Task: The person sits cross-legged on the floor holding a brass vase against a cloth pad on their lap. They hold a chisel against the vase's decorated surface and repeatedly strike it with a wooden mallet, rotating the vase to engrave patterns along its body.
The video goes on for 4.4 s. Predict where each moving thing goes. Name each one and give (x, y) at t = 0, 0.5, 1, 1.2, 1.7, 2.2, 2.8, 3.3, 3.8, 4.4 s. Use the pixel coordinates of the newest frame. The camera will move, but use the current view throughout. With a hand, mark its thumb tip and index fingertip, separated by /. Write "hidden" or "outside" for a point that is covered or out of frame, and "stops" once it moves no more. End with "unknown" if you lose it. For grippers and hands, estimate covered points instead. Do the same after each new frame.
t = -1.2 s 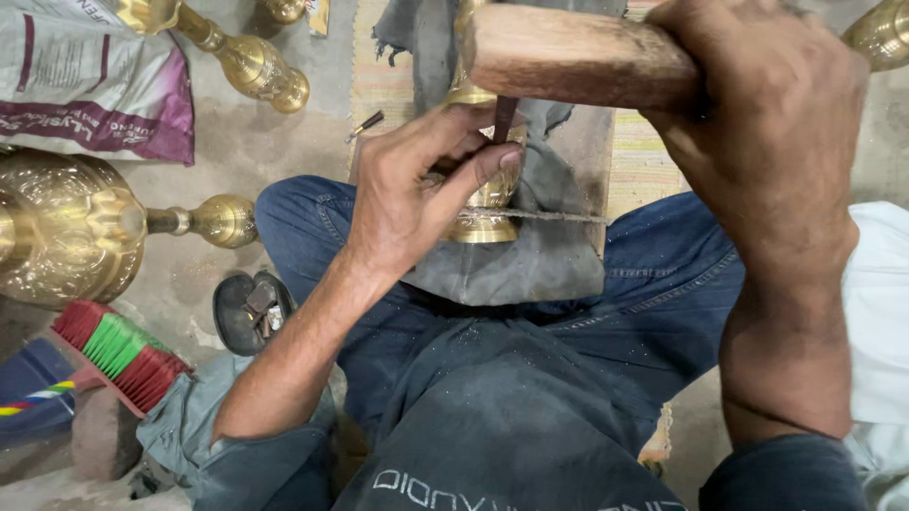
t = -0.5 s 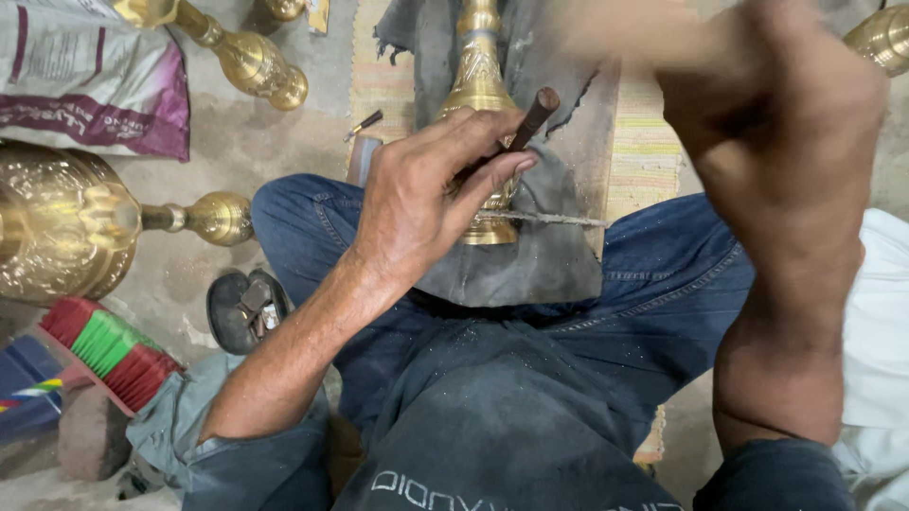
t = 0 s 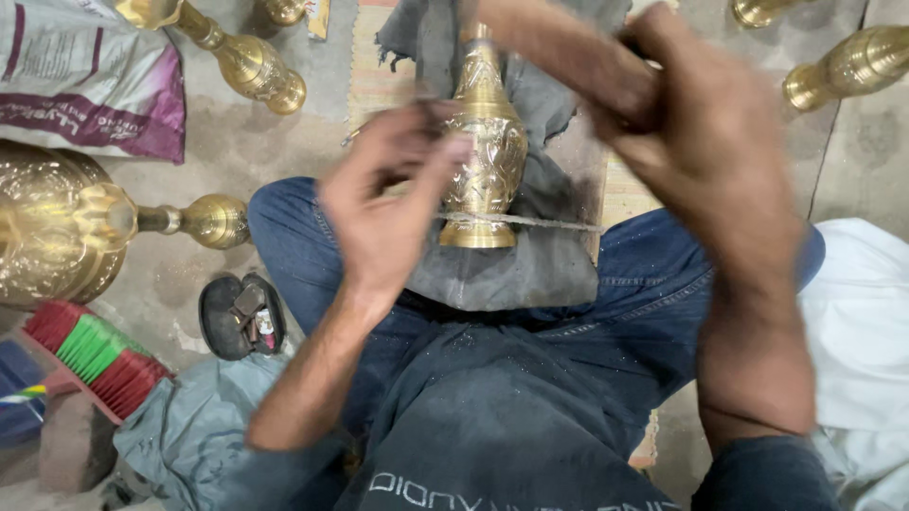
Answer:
dark metal chisel: (430, 125) (380, 168) (443, 154) (492, 153) (489, 154) (489, 161) (505, 154) (525, 158) (550, 178) (546, 188)
wooden mallet: (589, 64) (520, 67) (519, 73) (526, 76) (617, 69) (612, 104) (670, 110) (648, 148) (689, 208) (659, 216)
engraved brass vase: (481, 142) (481, 150) (482, 148) (481, 125) stops
left hand: (460, 150)/(438, 118) (403, 175)/(390, 159) (462, 173)/(442, 137) (503, 175)/(477, 132) (503, 184)/(485, 146) (500, 179)/(486, 139) (508, 177)/(511, 133) (528, 185)/(541, 135) (537, 202)/(563, 163) (527, 206)/(559, 168)
right hand: (569, 115)/(619, 48) (498, 158)/(535, 29) (486, 169)/(523, 35) (508, 154)/(533, 67) (658, 93)/(668, 50) (705, 95)/(704, 95) (671, 141)/(707, 114) (671, 149)/(716, 134) (672, 168)/(689, 184) (664, 179)/(696, 182)

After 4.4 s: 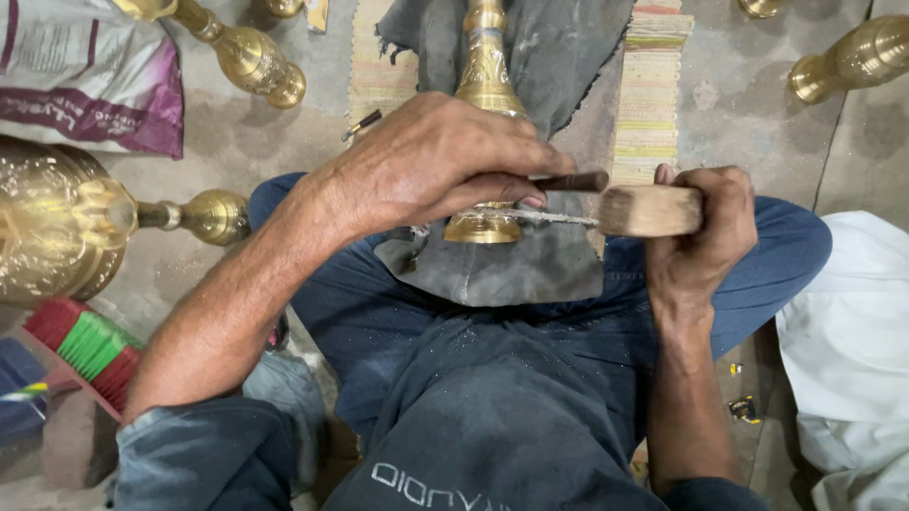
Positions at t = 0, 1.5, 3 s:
dark metal chisel: (551, 183) (549, 186) (412, 161)
wooden mallet: (663, 212) (775, 220) (558, 62)
engraved brass vase: (486, 108) (486, 108) (487, 137)
left hand: (531, 202)/(564, 162) (532, 211)/(566, 172) (431, 171)/(414, 136)
right hand: (669, 173)/(701, 176) (693, 171)/(711, 190) (514, 151)/(548, 29)

